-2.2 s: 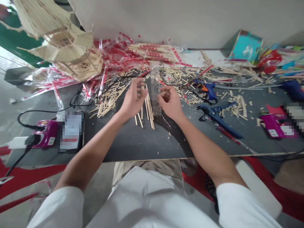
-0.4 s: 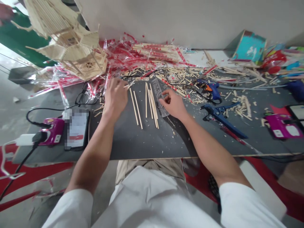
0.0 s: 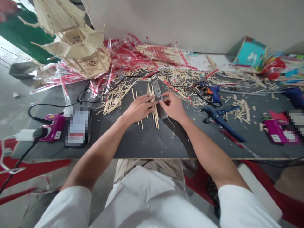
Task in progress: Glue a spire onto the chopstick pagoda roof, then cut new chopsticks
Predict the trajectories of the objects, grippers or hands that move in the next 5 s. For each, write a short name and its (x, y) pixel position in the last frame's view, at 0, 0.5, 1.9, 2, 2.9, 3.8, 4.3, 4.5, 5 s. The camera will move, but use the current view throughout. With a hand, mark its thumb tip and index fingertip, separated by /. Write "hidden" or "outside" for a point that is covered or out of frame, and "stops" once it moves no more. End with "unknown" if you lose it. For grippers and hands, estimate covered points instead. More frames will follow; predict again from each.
clear plastic ruler: (159, 99) (158, 99) (162, 101) (163, 99) (167, 94) (156, 105) (158, 111) stops
wooden chopstick: (155, 103) (156, 104) (160, 100) (162, 97) (168, 91) (154, 98) (153, 99) stops
left hand: (155, 109)/(158, 103) (155, 111)/(156, 103) (156, 107)/(159, 103) (156, 104)/(159, 100) (150, 91)/(149, 91) (149, 91)/(149, 95) (146, 89)/(146, 93) stops
right hand: (160, 101)/(162, 98) (159, 102)/(160, 98) (153, 103)/(157, 101) (157, 100)/(160, 101) (173, 87)/(172, 89) (162, 101)/(158, 101) (157, 103)/(155, 105) stops

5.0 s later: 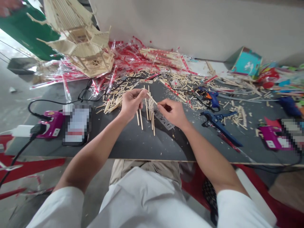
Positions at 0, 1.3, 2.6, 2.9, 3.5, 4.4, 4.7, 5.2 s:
clear plastic ruler: (158, 113) (152, 102) (152, 98) (152, 98) (153, 98) (155, 103) stops
wooden chopstick: (154, 101) (151, 94) (152, 92) (152, 92) (152, 92) (154, 97) stops
left hand: (148, 90)/(147, 94) (136, 82)/(137, 86) (132, 78)/(134, 85) (132, 79)/(133, 85) (132, 80)/(134, 85) (145, 87)/(146, 93) (148, 89)/(148, 94) (148, 90)/(147, 94)
right hand: (158, 106)/(157, 108) (162, 101)/(162, 101) (171, 95)/(168, 99) (171, 96)/(168, 99) (171, 96)/(168, 99) (165, 102)/(161, 103) (162, 105)/(160, 106) (161, 105)/(160, 106)

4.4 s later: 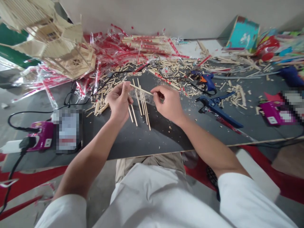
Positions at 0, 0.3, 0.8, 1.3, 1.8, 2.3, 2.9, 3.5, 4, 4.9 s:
clear plastic ruler: (144, 96) (145, 98) (143, 98) (142, 98) (141, 98) (141, 97) (142, 97) (147, 100) (148, 108) (153, 109)
wooden chopstick: (142, 89) (143, 92) (142, 92) (142, 92) (141, 91) (141, 91) (142, 91) (144, 90) (147, 97) (148, 95)
left hand: (129, 80)/(132, 86) (133, 82)/(135, 88) (133, 83)/(134, 87) (132, 82)/(134, 86) (131, 83)/(133, 87) (132, 82)/(134, 88) (132, 82)/(134, 88) (140, 91)/(135, 79) (139, 98)/(147, 97) (138, 97)/(144, 95)
right hand: (154, 94)/(151, 95) (152, 97)/(150, 98) (151, 97)/(151, 99) (151, 97)/(150, 98) (150, 97)/(150, 98) (150, 96)/(150, 98) (150, 96)/(150, 98) (153, 95)/(151, 96) (151, 98)/(148, 100) (156, 89)/(154, 82)

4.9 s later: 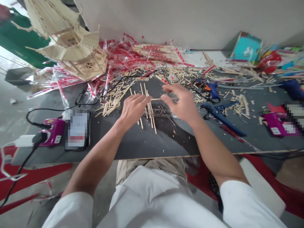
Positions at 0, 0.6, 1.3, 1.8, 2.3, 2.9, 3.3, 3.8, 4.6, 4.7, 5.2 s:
blue hand cutter: (220, 117) (220, 117) (219, 116) (222, 116) (229, 109) (169, 100) (159, 99) (160, 105) stops
wooden chopstick: (156, 99) (161, 100) (162, 101) (161, 99) (159, 97) (152, 84) (153, 89) (155, 94) stops
left hand: (147, 101)/(152, 100) (154, 102)/(157, 100) (154, 103)/(158, 101) (151, 101)/(156, 100) (150, 100)/(155, 98) (142, 93)/(146, 88) (146, 94)/(147, 92) (150, 98)/(149, 97) (150, 100)/(152, 97) (150, 100)/(152, 98) (150, 99)/(152, 99)
right hand: (166, 95)/(163, 88) (216, 130)/(221, 111) (223, 125)/(225, 105) (226, 128)/(227, 105) (238, 118)/(238, 108) (168, 112)/(172, 117) (159, 111)/(162, 115) (158, 115)/(160, 117) (161, 121)/(160, 118) stops

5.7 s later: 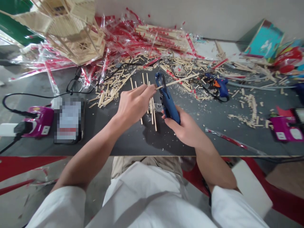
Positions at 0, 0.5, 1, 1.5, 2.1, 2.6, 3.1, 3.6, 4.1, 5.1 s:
blue hand cutter: (167, 100) (167, 101) (167, 100) (170, 102) (163, 109) (167, 110) (195, 97) (208, 102) (208, 109) (208, 109)
wooden chopstick: (161, 87) (162, 87) (160, 86) (159, 90) (154, 101) (142, 96) (145, 85) (148, 83) (149, 85) (156, 94)
cut chopstick piece: hidden hidden hidden hidden hidden (171, 74) (171, 74) (171, 74) (166, 80) (162, 90)
left hand: (155, 91)/(155, 92) (155, 91)/(154, 93) (154, 91)/(155, 90) (149, 98)/(151, 99) (148, 105)/(145, 113) (141, 100)/(139, 110) (145, 87)/(151, 90) (153, 87)/(153, 85) (152, 88)/(153, 90) (156, 95)/(158, 95)
right hand: (165, 117)/(163, 114) (164, 118)/(163, 115) (163, 113)/(165, 119) (164, 107)/(166, 122) (163, 115)/(170, 132) (170, 117)/(178, 132) (191, 105)/(203, 106) (186, 93)/(189, 89) (169, 79)/(166, 82) (158, 92)/(158, 93)

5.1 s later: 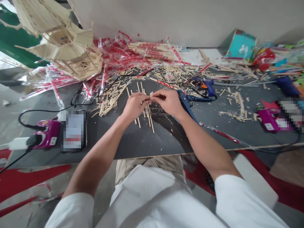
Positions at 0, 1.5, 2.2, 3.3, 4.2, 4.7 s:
blue hand cutter: (187, 104) (187, 104) (187, 104) (186, 102) (164, 106) (163, 106)
wooden chopstick: (150, 99) (149, 98) (152, 101) (147, 103) (147, 108) (147, 109)
cut chopstick piece: (152, 96) (150, 97) (154, 102) (146, 104) (147, 108) (146, 109)
left hand: (150, 100)/(152, 101) (150, 100)/(150, 101) (155, 101)/(157, 106) (152, 103)/(152, 108) (153, 110)/(151, 115) (154, 110)/(151, 115)
right hand: (151, 98)/(151, 99) (148, 95)/(150, 97) (149, 96)/(153, 99) (190, 111)/(197, 102) (167, 107)/(173, 116) (167, 108)/(174, 116)

